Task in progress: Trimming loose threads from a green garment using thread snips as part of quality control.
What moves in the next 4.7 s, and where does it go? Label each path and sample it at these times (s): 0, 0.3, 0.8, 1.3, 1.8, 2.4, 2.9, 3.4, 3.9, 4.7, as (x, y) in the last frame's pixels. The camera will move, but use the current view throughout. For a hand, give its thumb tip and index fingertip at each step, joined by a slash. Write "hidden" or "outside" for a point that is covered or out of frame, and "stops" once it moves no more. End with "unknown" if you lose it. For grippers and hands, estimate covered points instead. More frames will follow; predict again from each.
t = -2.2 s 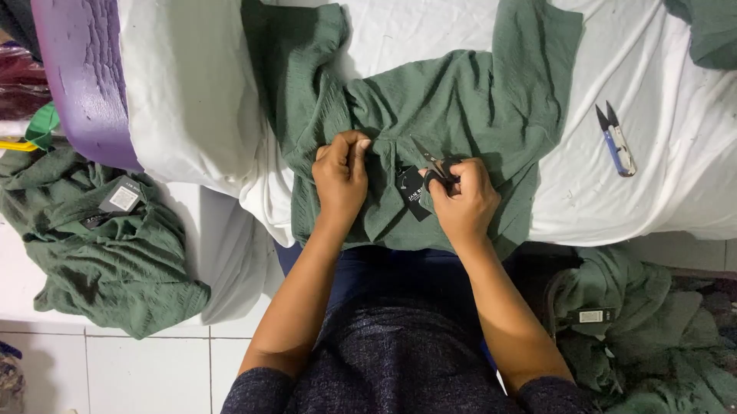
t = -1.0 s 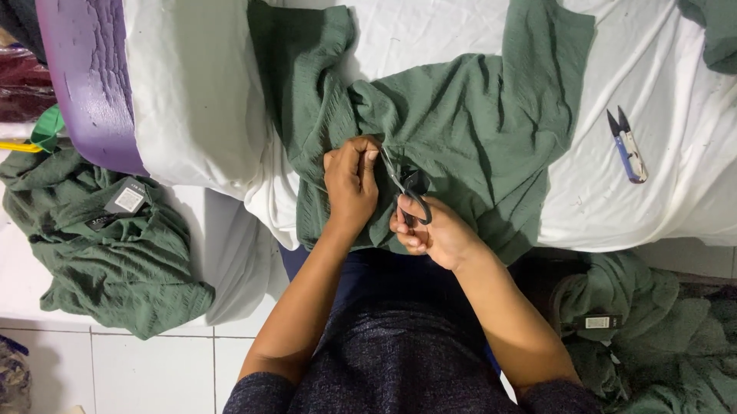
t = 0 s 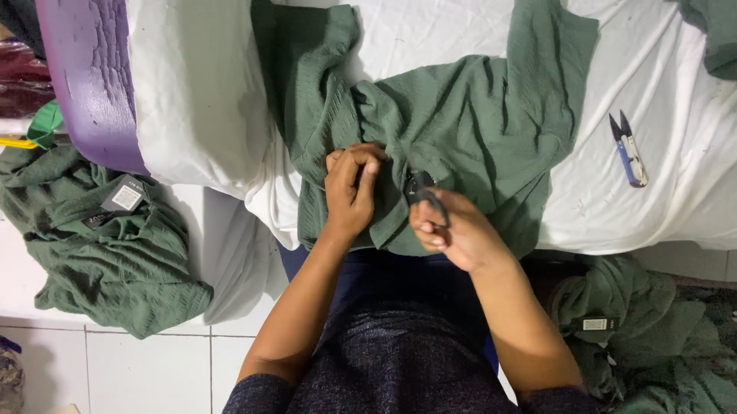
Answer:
black-handled scissors: (426, 198) (473, 166) (412, 144) (449, 134) (427, 138) (426, 137) (400, 152) (384, 163) (391, 159) (402, 155)
left hand: (370, 158)/(378, 172) (381, 159)/(377, 147) (390, 145)/(383, 153) (393, 146)/(393, 143) (396, 147)/(394, 144) (395, 150)/(392, 146) (394, 149)/(391, 146) (390, 150)/(390, 148) (391, 150)/(390, 148) (397, 153)/(393, 148)
right hand: (419, 201)/(426, 213) (454, 182)/(473, 188) (418, 152)/(437, 140) (435, 139)/(463, 129) (428, 144)/(449, 132) (426, 143)/(446, 130) (410, 147)/(420, 142) (413, 149)/(408, 148) (407, 143)/(412, 142) (408, 148)/(418, 143)

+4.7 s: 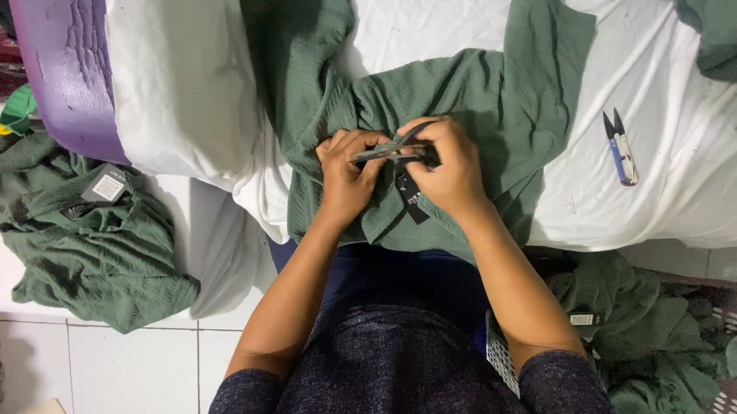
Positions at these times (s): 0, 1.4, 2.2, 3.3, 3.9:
black-handled scissors: (397, 151) (423, 155) (415, 133) (390, 152) (446, 135)
right hand: (403, 143)/(414, 139) (441, 167)/(455, 161) (413, 143)/(429, 141) (405, 145)/(412, 159) (431, 140)/(450, 146)

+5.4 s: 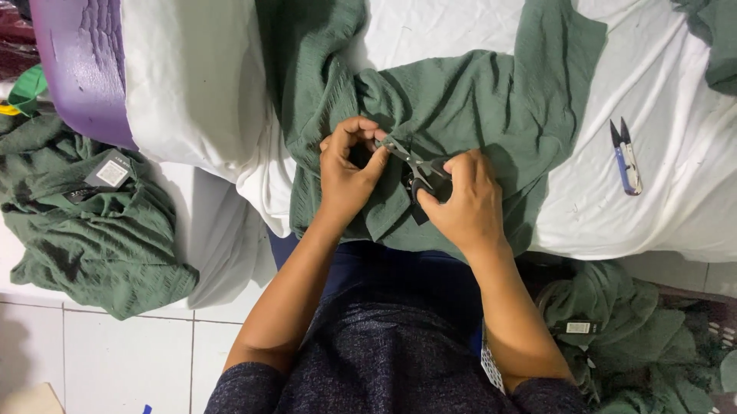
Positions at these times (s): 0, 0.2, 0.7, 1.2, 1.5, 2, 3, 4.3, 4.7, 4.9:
black-handled scissors: (416, 162) (414, 161) (416, 161) (415, 163) (414, 162) (449, 154) (428, 162) stops
left hand: (386, 144)/(372, 125) (386, 147)/(370, 125) (386, 147)/(367, 127) (387, 147)/(373, 124) (388, 147)/(373, 126) (402, 142)/(402, 121) (399, 140)/(400, 140) stops
right hand: (425, 187)/(450, 171) (429, 183)/(450, 173) (432, 173)/(450, 172) (427, 176)/(446, 170) (423, 173)/(442, 171) (443, 167)/(473, 167) (435, 173)/(456, 175) stops

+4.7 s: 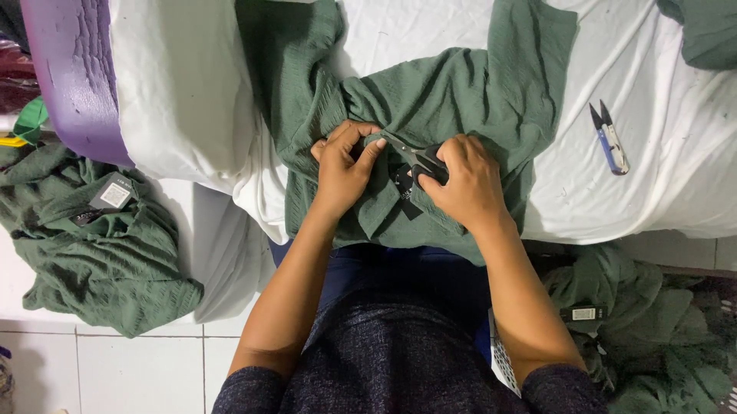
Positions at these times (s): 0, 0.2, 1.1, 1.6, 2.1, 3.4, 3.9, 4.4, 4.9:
black-handled scissors: (416, 154) (416, 154) (415, 154) (433, 154) (457, 142) (429, 131) stops
left hand: (383, 139)/(381, 133) (383, 141)/(381, 134) (383, 143)/(380, 138) (381, 139)/(381, 134) (377, 136)/(385, 133) (335, 111)/(342, 111) (358, 127)/(361, 127) (367, 130)/(370, 126) (379, 137)/(379, 122)
right hand: (425, 172)/(445, 165) (426, 172)/(445, 163) (428, 166)/(442, 163) (426, 166)/(448, 158) (454, 151)/(475, 146) (420, 146)/(450, 126) stops

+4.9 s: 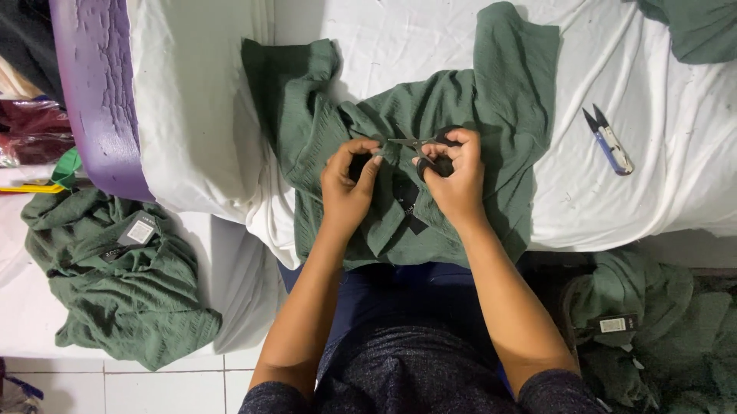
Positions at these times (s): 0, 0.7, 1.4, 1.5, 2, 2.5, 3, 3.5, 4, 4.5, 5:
black-handled scissors: (421, 146) (394, 154) (399, 171) (434, 173) (381, 159) (377, 156) (410, 162) (449, 182) (433, 175) (490, 180) (387, 152)
left hand: (376, 154)/(374, 141) (378, 158)/(364, 139) (373, 158)/(359, 143) (370, 157)/(357, 143) (368, 157)/(363, 148) (371, 153)/(375, 148) (374, 161)/(370, 146) (370, 162)/(367, 147) (380, 168)/(369, 142) (370, 166)/(364, 151) (382, 163)/(369, 135)
right hand: (417, 159)/(444, 139) (407, 159)/(427, 144) (396, 165)/(416, 154) (412, 168)/(447, 155) (386, 156)/(404, 149) (388, 157)/(401, 142) (396, 161)/(424, 146) (418, 196)/(440, 167) (424, 187)/(453, 165) (463, 172)/(492, 165) (394, 159)/(411, 139)

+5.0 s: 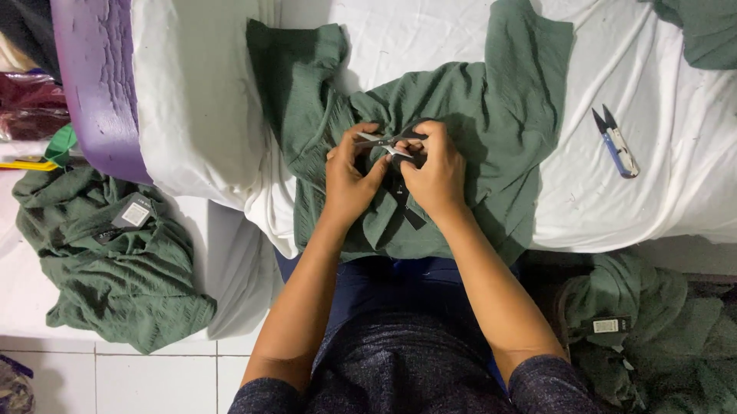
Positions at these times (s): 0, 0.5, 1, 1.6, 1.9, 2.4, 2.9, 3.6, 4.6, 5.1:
black-handled scissors: (393, 144) (417, 146) (423, 162) (398, 156) (414, 151) (445, 144) (497, 153) (488, 153) (433, 185) (422, 195)
left hand: (387, 155)/(375, 126) (382, 149)/(373, 129) (381, 148)/(370, 130) (381, 146)/(371, 128) (382, 145)/(373, 127) (379, 147)/(378, 133) (359, 157)/(362, 160) (351, 214)/(339, 218) (357, 178)/(349, 163) (335, 146)/(342, 153)
right hand: (399, 151)/(417, 132) (403, 151)/(433, 136) (406, 162)/(431, 146) (401, 153)/(416, 143) (411, 151)/(431, 135) (430, 142)/(462, 131) (464, 150)/(495, 135) (464, 144)/(499, 135) (405, 193)/(429, 178) (403, 201)/(430, 184)

